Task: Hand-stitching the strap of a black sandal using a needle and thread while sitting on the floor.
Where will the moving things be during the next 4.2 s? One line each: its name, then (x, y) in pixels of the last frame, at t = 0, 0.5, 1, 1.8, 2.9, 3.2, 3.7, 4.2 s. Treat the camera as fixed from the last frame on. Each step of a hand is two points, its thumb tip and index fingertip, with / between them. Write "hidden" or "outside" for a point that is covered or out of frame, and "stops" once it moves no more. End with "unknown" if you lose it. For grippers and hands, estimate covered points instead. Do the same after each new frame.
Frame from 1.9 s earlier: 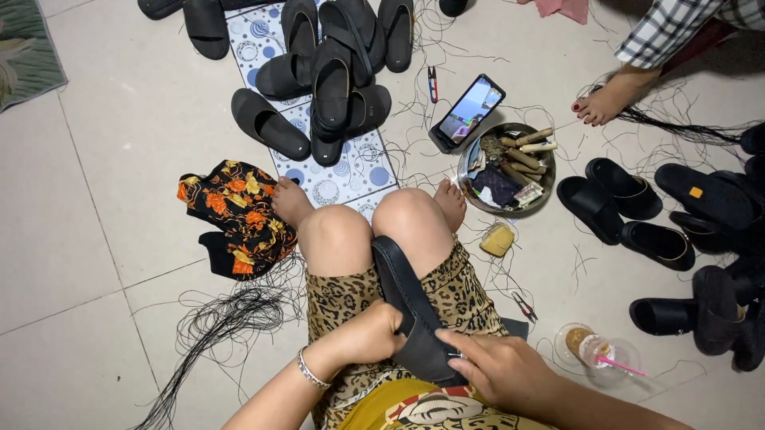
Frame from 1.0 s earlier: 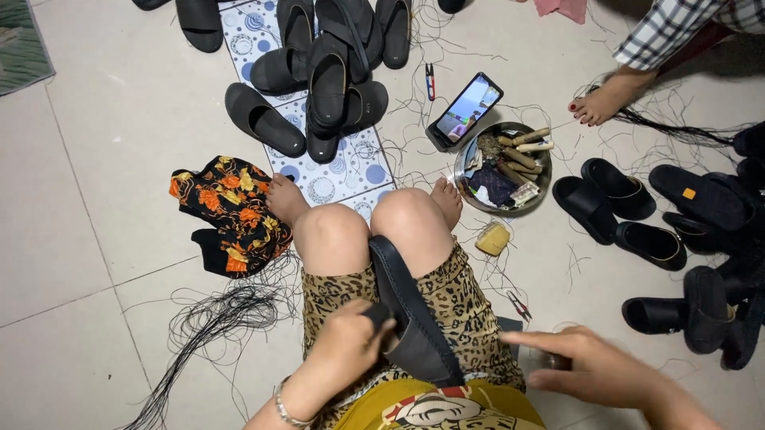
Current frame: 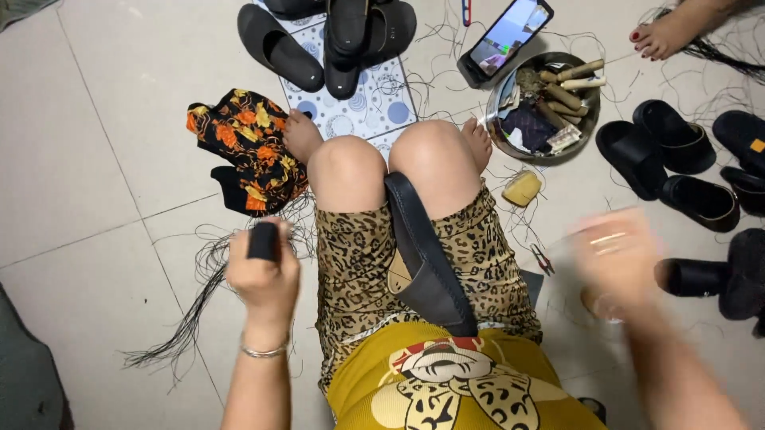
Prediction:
black slide sandal: (428, 257) (428, 257) (428, 257) (429, 242) (430, 255) (429, 252) (434, 247) (427, 256)
wooden-handled stitching needle: (607, 241) hidden hidden (471, 291) (465, 295) (464, 298) (538, 302) (510, 312)
left hand: (290, 229)/(289, 229) (345, 298)/(368, 296) (212, 217)/(240, 246) (456, 313)/(441, 251) (387, 288)/(397, 289) (408, 281)/(392, 285) (400, 253)/(395, 256) (389, 252)/(388, 253)
right hand: (593, 243)/(590, 239) (531, 276)/(534, 276) (491, 251)/(505, 283) (514, 319)/(474, 284) (465, 306)/(457, 281) (460, 306)/(457, 277) (526, 329)/(506, 288) (489, 328)/(485, 299)

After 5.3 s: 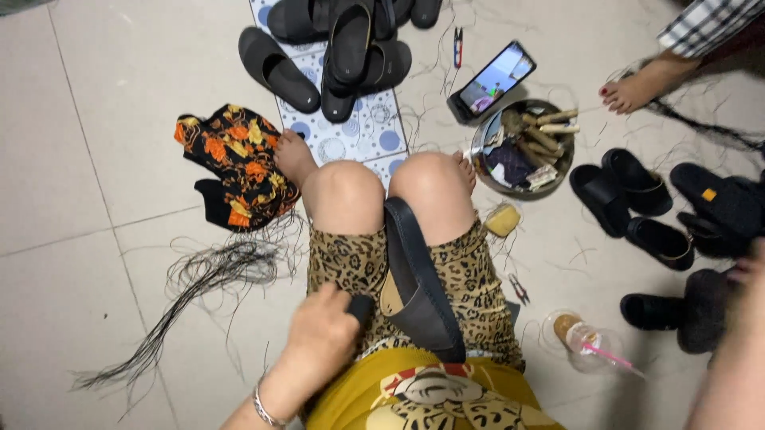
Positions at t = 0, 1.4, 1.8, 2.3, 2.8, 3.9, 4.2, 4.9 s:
black slide sandal: (421, 283) (423, 252) (415, 247) (419, 272) (420, 275) (424, 268) stops
wooden-handled stitching needle: hidden (462, 309) (460, 308) (456, 308) (464, 313) (507, 311) (501, 316) (489, 329)
left hand: (358, 315)/(357, 303) (451, 342)/(430, 269) (450, 321)/(432, 269) (350, 317)/(357, 310) (406, 304)/(401, 309) (371, 277)/(371, 276) (381, 286)/(374, 291) (380, 292)/(386, 262)

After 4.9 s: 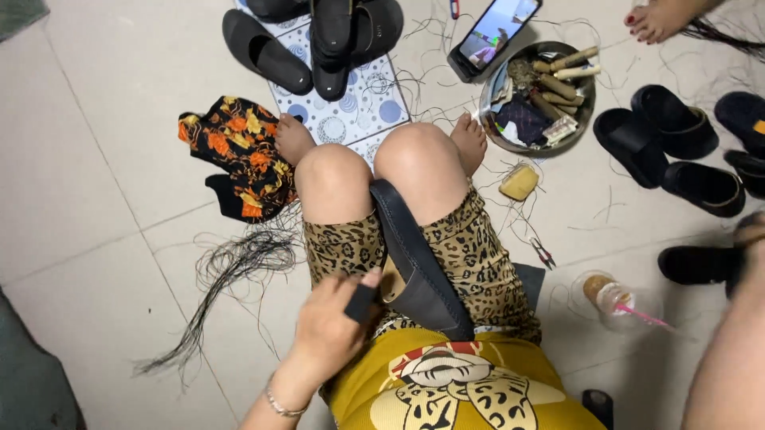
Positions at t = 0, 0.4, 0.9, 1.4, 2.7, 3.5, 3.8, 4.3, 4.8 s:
wooden-handled stitching needle: (491, 323) (485, 331) (554, 260) (547, 234) (461, 299) (450, 297) (442, 296) (482, 276) (522, 257)
left hand: (376, 296)/(378, 266) (224, 297)/(259, 313) (246, 257)/(257, 275) (290, 265)/(278, 251) (450, 335)/(423, 268) (354, 314)/(354, 310) (390, 286)/(398, 273) (387, 279)/(387, 277) (360, 273)/(361, 272)
right hand: (761, 173)/(757, 169) (488, 326)/(492, 335) (534, 222)/(531, 204) (537, 241)/(530, 203) (502, 319)/(465, 295) (448, 303)/(447, 281) (442, 303)/(441, 278) (514, 322)/(513, 323) (502, 255)/(493, 240)

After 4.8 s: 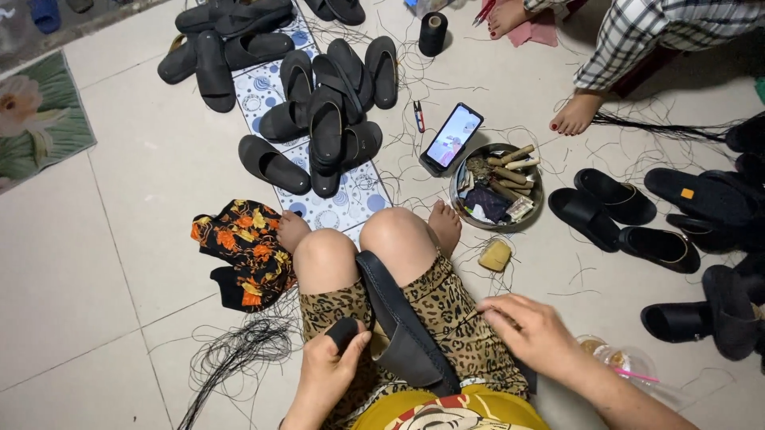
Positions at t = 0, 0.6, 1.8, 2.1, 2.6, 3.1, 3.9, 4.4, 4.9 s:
wooden-handled stitching needle: (508, 320) hidden hidden (493, 348) (469, 353) (446, 358) (447, 368) (438, 367) (446, 365)
left hand: (364, 338)/(364, 337) (346, 340)/(341, 336) (367, 371)/(356, 342) (319, 366)/(340, 369) (248, 320)/(271, 339) (439, 392)/(409, 325) (436, 386)/(415, 332) (406, 385)/(393, 353) (400, 364)/(397, 365)
right hand: (491, 319)/(481, 306) (484, 336)/(456, 314) (710, 243)/(717, 227) (476, 355)/(458, 328) (475, 311)/(479, 340) (484, 390)/(444, 355) (478, 384)/(440, 349) (443, 375)/(429, 354) (451, 377)/(440, 350)

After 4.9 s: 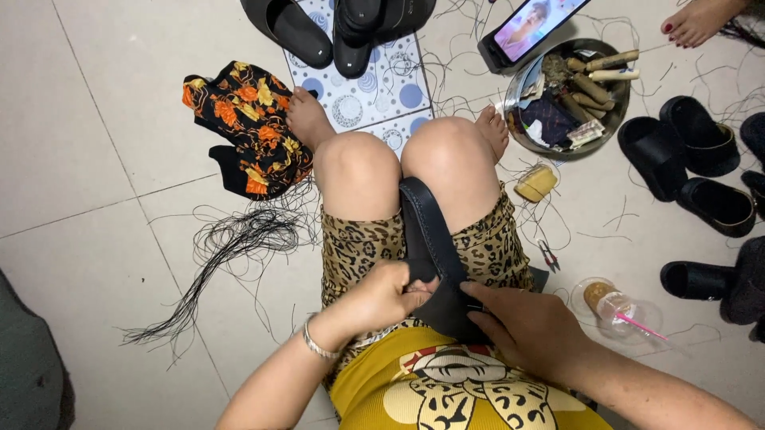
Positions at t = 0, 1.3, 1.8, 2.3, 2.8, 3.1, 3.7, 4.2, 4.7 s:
black slide sandal: (439, 260) (434, 265) (438, 266) (438, 266) (438, 266) (438, 266) (434, 246) (460, 253) (439, 268)
wooden-handled stitching needle: (476, 307) (498, 313) hidden hidden hidden (594, 235) (544, 273) (507, 301) (528, 305)
left hand: (423, 298)/(419, 298) (389, 312)/(386, 291) (355, 288)/(353, 272) (240, 234)/(264, 247) (203, 187)/(230, 201) (241, 216)/(227, 214) (456, 318)/(427, 306) (435, 304)/(449, 301) (420, 282)/(432, 272)
right hand: (479, 321)/(471, 290) (483, 329)/(480, 314) (494, 284)/(480, 281) (699, 210)/(694, 189) (502, 289)/(504, 318) (569, 245)/(558, 206) (495, 324)/(479, 298) (512, 319)/(510, 289) (650, 311)/(640, 297)

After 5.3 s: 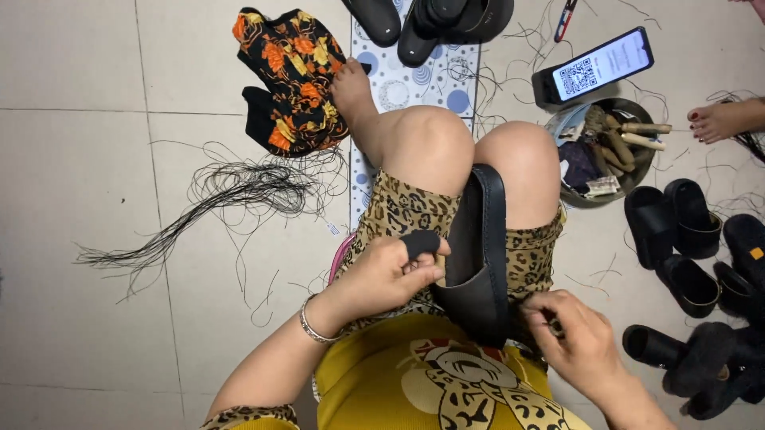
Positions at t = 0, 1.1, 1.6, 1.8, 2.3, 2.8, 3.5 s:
wooden-handled stitching needle: (553, 325) (533, 348) hidden hidden hidden hidden (529, 199)
left hand: (436, 271)/(443, 258) (422, 281)/(433, 265) (307, 213)/(315, 208) (234, 194)/(245, 197) (167, 168)/(200, 175) (209, 173)/(221, 188) (428, 214)/(413, 167)
right hand: (539, 315)/(538, 300) (538, 354)/(525, 349) (657, 269)/(655, 259) outside (502, 343)/(495, 335) (521, 297)/(528, 332) (517, 196)/(513, 180)

